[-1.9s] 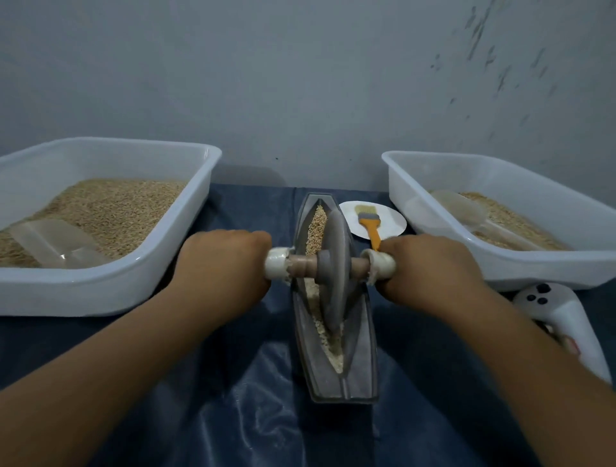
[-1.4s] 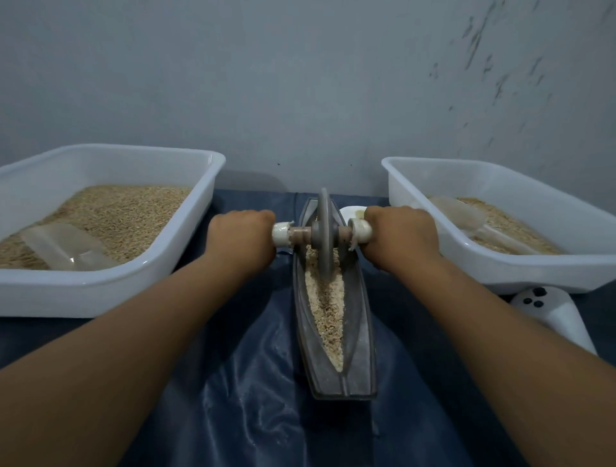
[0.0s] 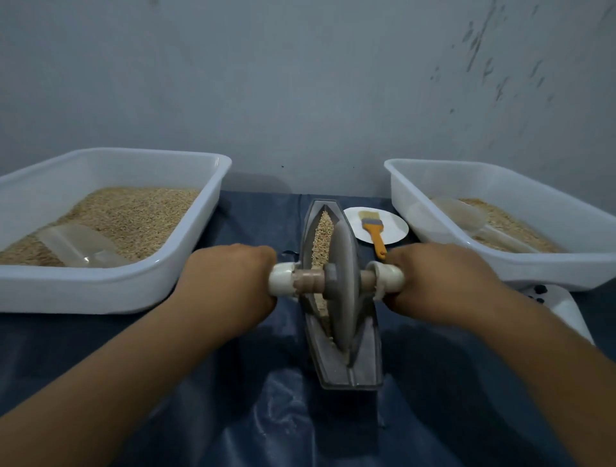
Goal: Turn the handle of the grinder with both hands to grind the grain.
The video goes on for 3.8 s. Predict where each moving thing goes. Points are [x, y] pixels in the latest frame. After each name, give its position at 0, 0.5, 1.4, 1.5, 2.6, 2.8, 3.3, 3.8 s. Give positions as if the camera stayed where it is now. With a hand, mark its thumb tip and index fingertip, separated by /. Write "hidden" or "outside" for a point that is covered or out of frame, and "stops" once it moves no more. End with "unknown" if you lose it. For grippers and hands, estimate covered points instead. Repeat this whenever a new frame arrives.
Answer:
metal grinding wheel with wooden axle handle: [343, 281] [333, 229] [337, 241] [334, 226] [329, 224] [336, 235] [344, 283] [329, 231]
left hand: [269, 288]/[259, 280] [279, 231]/[275, 225] [282, 241]/[280, 232] [281, 228]/[281, 221] [277, 234]/[276, 224] [279, 241]/[278, 231] [268, 287]/[262, 277] [279, 237]/[278, 230]
right hand: [393, 294]/[403, 286] [365, 236]/[370, 229] [367, 250]/[370, 244] [364, 234]/[369, 229] [373, 231]/[372, 228] [377, 244]/[371, 238] [395, 295]/[398, 286] [371, 234]/[373, 230]

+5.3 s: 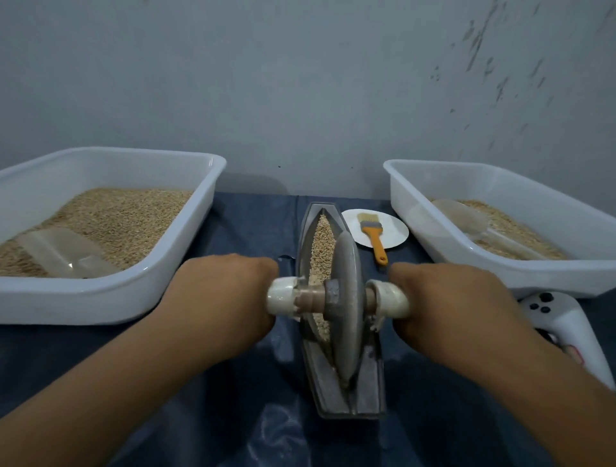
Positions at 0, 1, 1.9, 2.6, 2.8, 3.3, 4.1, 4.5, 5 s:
metal grinding wheel with wooden axle handle: [346, 300] [345, 288] [337, 255] [332, 233] [335, 240] [340, 289] [335, 278] [337, 263] [323, 242]
left hand: [265, 304]/[258, 294] [272, 282]/[266, 278] [279, 255]/[277, 248] [278, 238]/[277, 230] [280, 243]/[279, 234] [268, 293]/[266, 283] [268, 291]/[267, 280] [273, 271]/[272, 262] [274, 252]/[272, 245]
right hand: [396, 312]/[402, 298] [393, 303]/[398, 294] [376, 264]/[370, 251] [363, 238]/[368, 232] [368, 248]/[368, 239] [391, 311]/[392, 299] [389, 289]/[386, 282] [381, 273]/[376, 263] [370, 243]/[369, 237]

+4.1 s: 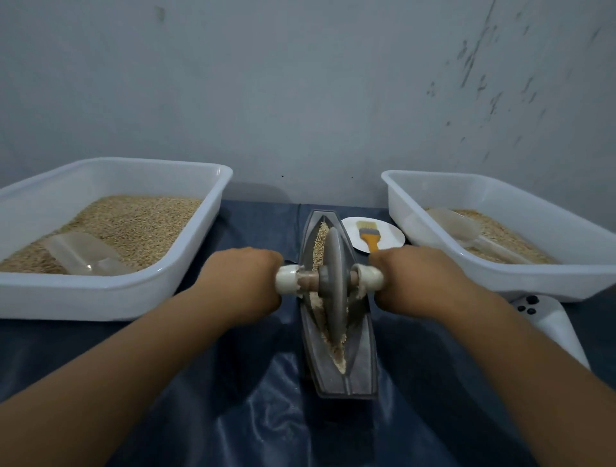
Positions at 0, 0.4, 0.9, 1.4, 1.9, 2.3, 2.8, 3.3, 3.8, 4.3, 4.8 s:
metal grinding wheel with wooden axle handle: [334, 280] [336, 266] [323, 247] [341, 295] [330, 236] [335, 288] [332, 242] [338, 277] [334, 251] [340, 266] [338, 264]
left hand: [272, 291]/[271, 281] [276, 273]/[275, 265] [277, 256]/[276, 249] [271, 297]/[265, 288] [281, 239]/[281, 232] [268, 298]/[266, 287] [283, 244]/[280, 237] [277, 272]/[272, 269] [282, 253]/[279, 246] [287, 262]/[285, 254] [285, 260]/[282, 253]
right hand: [384, 291]/[381, 284] [377, 276]/[372, 267] [368, 248]/[367, 243] [395, 313]/[395, 303] [359, 241]/[366, 235] [384, 295]/[384, 288] [364, 249]/[367, 243] [375, 280]/[375, 272] [371, 259]/[368, 252] [371, 277]/[373, 267] [370, 274]/[369, 265]

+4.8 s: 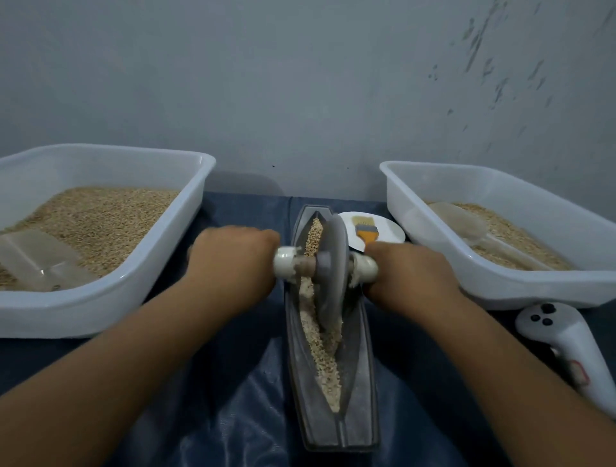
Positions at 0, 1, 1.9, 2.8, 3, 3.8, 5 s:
metal grinding wheel with wooden axle handle: [332, 269] [332, 288] [339, 309] [332, 270] [334, 305] [325, 247] [334, 264]
left hand: [271, 263]/[267, 257] [264, 285]/[257, 279] [253, 302]/[245, 299] [269, 266]/[268, 259] [253, 310]/[246, 302] [269, 250]/[268, 242] [275, 257]/[270, 250]
right hand: [367, 279]/[367, 268] [379, 302]/[386, 291] [399, 334]/[400, 322] [377, 283]/[373, 274] [399, 323]/[402, 314] [369, 255]/[362, 245] [374, 278]/[374, 269]

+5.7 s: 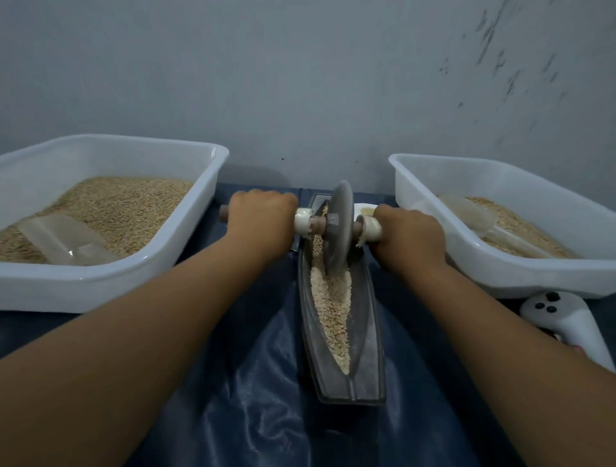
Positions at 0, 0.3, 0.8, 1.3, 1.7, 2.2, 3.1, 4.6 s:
metal grinding wheel with wooden axle handle: [339, 227] [339, 232] [345, 287] [335, 227] [341, 283] [338, 225] [336, 261] [342, 245]
left hand: [285, 224]/[283, 216] [286, 230]/[284, 222] [272, 283]/[264, 276] [281, 226]/[281, 220] [272, 288]/[264, 279] [284, 223]/[283, 214] [278, 263]/[274, 255] [288, 237]/[285, 230]
right hand: [374, 234]/[378, 230] [376, 239]/[378, 230] [406, 318]/[407, 303] [372, 233]/[378, 224] [404, 297]/[411, 290] [372, 234]/[376, 224] [386, 269]/[389, 263] [379, 257]/[382, 248]

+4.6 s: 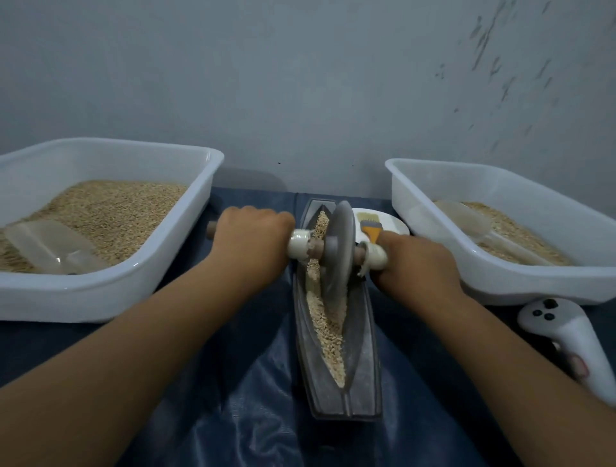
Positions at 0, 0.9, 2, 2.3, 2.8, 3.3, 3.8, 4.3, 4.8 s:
metal grinding wheel with wooden axle handle: [338, 251] [332, 240] [328, 261] [335, 286] [333, 229] [343, 296] [329, 229] [346, 298] [329, 229]
left hand: [284, 243]/[280, 236] [282, 240]/[281, 232] [278, 258]/[273, 254] [276, 279]/[265, 274] [284, 226]/[283, 220] [266, 304]/[267, 289] [279, 227]/[279, 221] [279, 293]/[270, 285] [280, 228]/[280, 221]
right hand: [376, 263]/[379, 254] [376, 253]/[371, 243] [383, 270]/[383, 263] [385, 296]/[397, 290] [367, 237]/[369, 234] [393, 316]/[402, 302] [365, 238]/[370, 231] [395, 318]/[409, 305] [363, 239]/[370, 232]

